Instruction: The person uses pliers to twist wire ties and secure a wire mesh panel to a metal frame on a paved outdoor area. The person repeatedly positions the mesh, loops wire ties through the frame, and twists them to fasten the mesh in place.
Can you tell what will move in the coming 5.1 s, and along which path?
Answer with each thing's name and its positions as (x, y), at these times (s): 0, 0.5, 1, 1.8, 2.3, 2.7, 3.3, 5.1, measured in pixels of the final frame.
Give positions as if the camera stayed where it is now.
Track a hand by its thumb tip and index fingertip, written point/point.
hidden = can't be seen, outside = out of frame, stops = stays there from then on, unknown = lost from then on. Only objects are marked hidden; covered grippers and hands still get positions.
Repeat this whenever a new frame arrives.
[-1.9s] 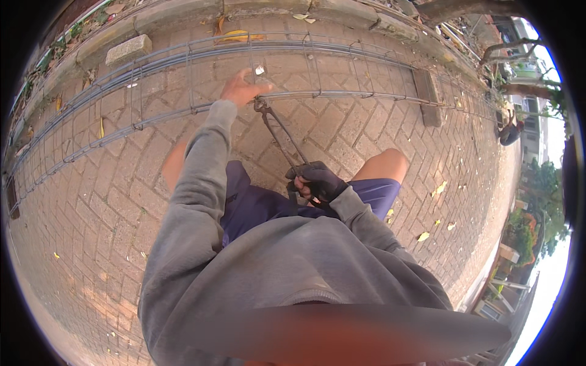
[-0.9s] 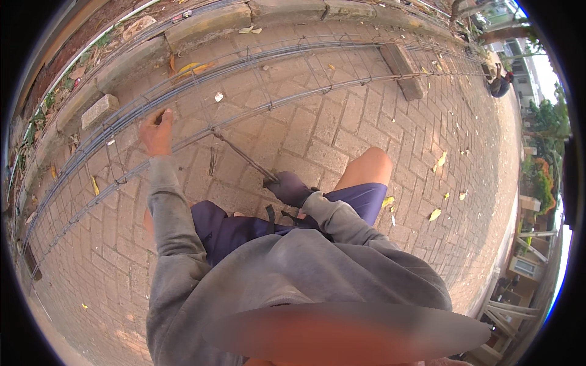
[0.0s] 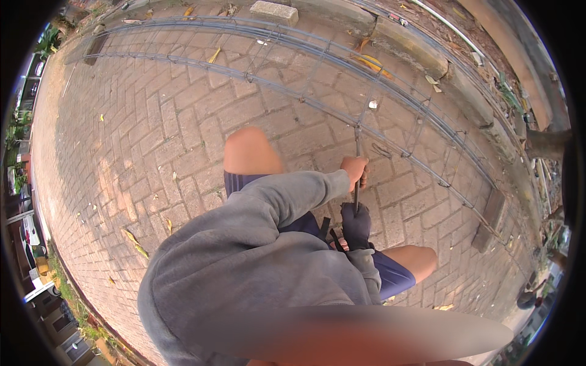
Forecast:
long steel pliers: (357, 165) (343, 161) (330, 182) (312, 158) (329, 184) stops
looped bundle of tie wire: (382, 151) (387, 162) (392, 173) (344, 148) (407, 270) hidden hidden hidden
thin wire tie: hidden hidden hidden hidden hidden (370, 194) (351, 188) (382, 81)
left hand: (367, 157)/(367, 169) (361, 160)/(352, 162) (350, 142)/(356, 128) (285, 133)/(285, 131) (332, 195)/(329, 193) (355, 197)/(352, 197) (341, 186)/(340, 183) (386, 74)/(388, 71)
right hand: (346, 204)/(349, 206) (338, 202)/(334, 204) (335, 204)/(323, 209) (309, 184)/(321, 161) (353, 181)/(348, 170) (384, 198)/(383, 188) (357, 196)/(351, 200) (383, 81)/(381, 85)

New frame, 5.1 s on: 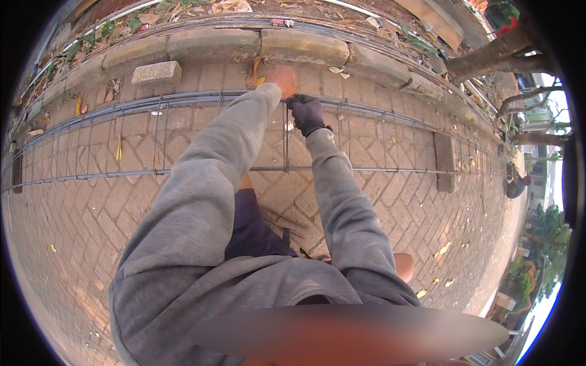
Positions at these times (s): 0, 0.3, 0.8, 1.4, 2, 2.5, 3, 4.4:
long steel pliers: (286, 222) (286, 222) (286, 222) (286, 222) (286, 222) (286, 222) (286, 222) (273, 210)
thin wire tie: (288, 97) (289, 93) (300, 97) (293, 94) (294, 92) (294, 89) (299, 88) (290, 87)
left hand: (290, 88)/(291, 83) (290, 87)/(295, 84) (301, 88)/(290, 84) (288, 89)/(294, 92) (294, 101)/(288, 92) (289, 99)/(286, 93) (292, 83)/(288, 73) (288, 85)/(288, 71)
right hand: (289, 97)/(289, 102) (290, 96)/(290, 102) (293, 100)/(294, 102) (289, 95)/(296, 102) (299, 94)/(305, 103) (301, 95)/(305, 103) (309, 90)/(309, 92) (275, 224)/(276, 205)

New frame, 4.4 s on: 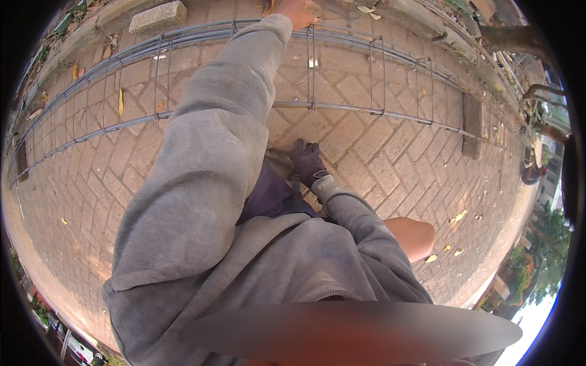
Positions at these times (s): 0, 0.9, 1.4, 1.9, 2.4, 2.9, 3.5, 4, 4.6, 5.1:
long steel pliers: (291, 157) (367, 27) outside outside (340, 10) (340, 37) outside (356, 11) (362, 19) (369, 23)
thin wire tie: (314, 24) (319, 26) (327, 25) (325, 24) (320, 25) (316, 25) (319, 21) (324, 25) stops
left hand: (312, 21)/(312, 8) (303, 26)/(311, 23) (306, 31)/(321, 25) (310, 28)/(320, 23) (310, 24)/(314, 23) (304, 27)/(321, 22) (401, 10)/outside (418, 21)/(409, 12) (416, 36)/(417, 27) (413, 34)/(413, 33)
right hand: (293, 173)/(295, 152) (420, 70)/(408, 39) outside outside (388, 18)/(391, 19) (374, 72)/(383, 49) (422, 13)/(428, 7) (429, 28)/(429, 14) (433, 34)/(436, 30) (421, 43)/(432, 47)

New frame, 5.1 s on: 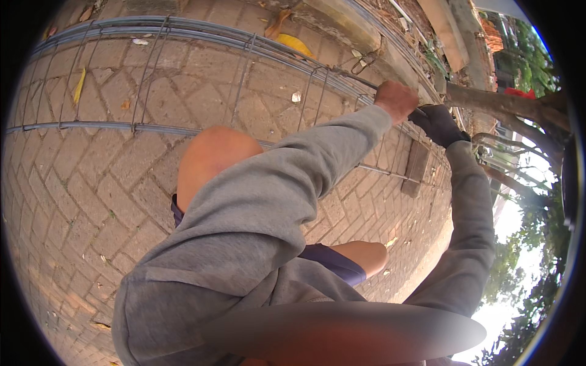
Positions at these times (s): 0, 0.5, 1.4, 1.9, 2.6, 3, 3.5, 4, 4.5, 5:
long steel pliers: (380, 90) (379, 79) (374, 91) (395, 110) (277, 173) (250, 147) (235, 153) (197, 143) (197, 51) (172, 55)
looped bundle of tie wire: (363, 63) (363, 63) hidden hidden hidden outside (26, 187) (42, 107) hidden hidden
left hand: (405, 102)/(404, 100) (399, 102)/(401, 99) (396, 125)/(409, 112) (376, 77)/(373, 75) unknown
right hand: (411, 116)/(416, 117) (432, 102)/(436, 91) (408, 132)/(414, 139) (422, 148)/(417, 152) (270, 189)/(259, 192) (226, 155)/(222, 163) (222, 161)/(215, 164) (198, 149)/(192, 153) (188, 53)/(182, 57) (155, 64)/(150, 74)

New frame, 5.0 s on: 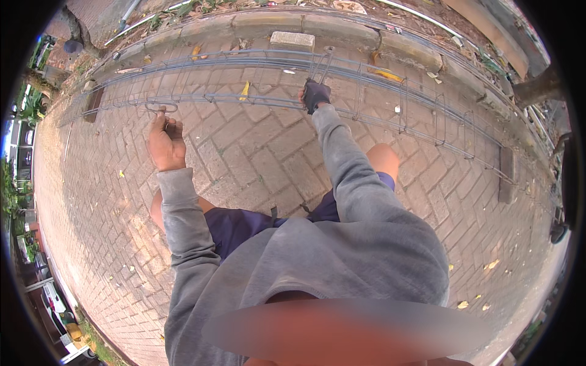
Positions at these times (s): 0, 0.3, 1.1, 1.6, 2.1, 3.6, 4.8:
long steel pliers: (318, 75) (323, 95) (336, 170) stops
looped bundle of tie wire: (161, 106) (242, 63) (343, 134) hidden hidden hidden hidden
thin wire tie: hidden hidden hidden (348, 133) (347, 99) (349, 121) (357, 122)
left hand: (158, 113)/(162, 106) (239, 69)/(244, 63) (341, 134)/(343, 133) (342, 135)/(346, 134) (347, 103)/(346, 96) (353, 113)/(343, 110) (360, 119)/(352, 119)
right hand: (307, 81)/(304, 86) (327, 113)/(325, 121) (352, 139)/(348, 140) (354, 143)/(355, 135) (377, 142)/(374, 143) (352, 124)/(348, 127) (357, 130)/(358, 134)

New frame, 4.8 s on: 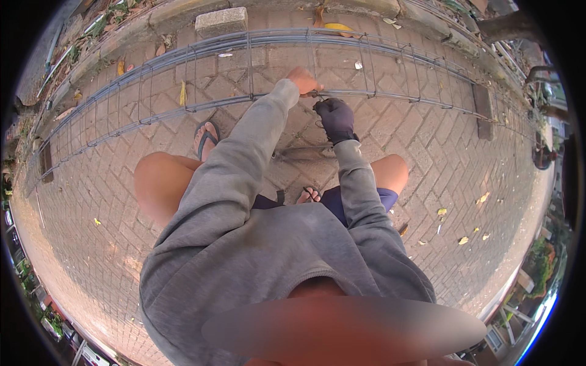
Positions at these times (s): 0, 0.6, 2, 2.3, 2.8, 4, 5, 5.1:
long steel pliers: (304, 152) (304, 152) (348, 130) (341, 122) (340, 124) (362, 116) (344, 124) (340, 124)
thin wire tie: (317, 93) (324, 90) (326, 94) (329, 90) (329, 90) (331, 94) (325, 93) (324, 92)
left hand: (320, 89)/(311, 90) (325, 89)/(315, 90) (329, 84)/(320, 93) (329, 82)/(320, 91) (332, 81)/(324, 91) (325, 84)/(322, 79) (369, 155)/(371, 150) (366, 158)/(368, 153)
right hand: (320, 104)/(321, 106) (332, 94)/(326, 97) (354, 161)/(361, 139) (350, 151)/(353, 124) (352, 152)/(364, 134) (401, 144)/(407, 141) (360, 169)/(363, 176) (358, 170)/(358, 179)

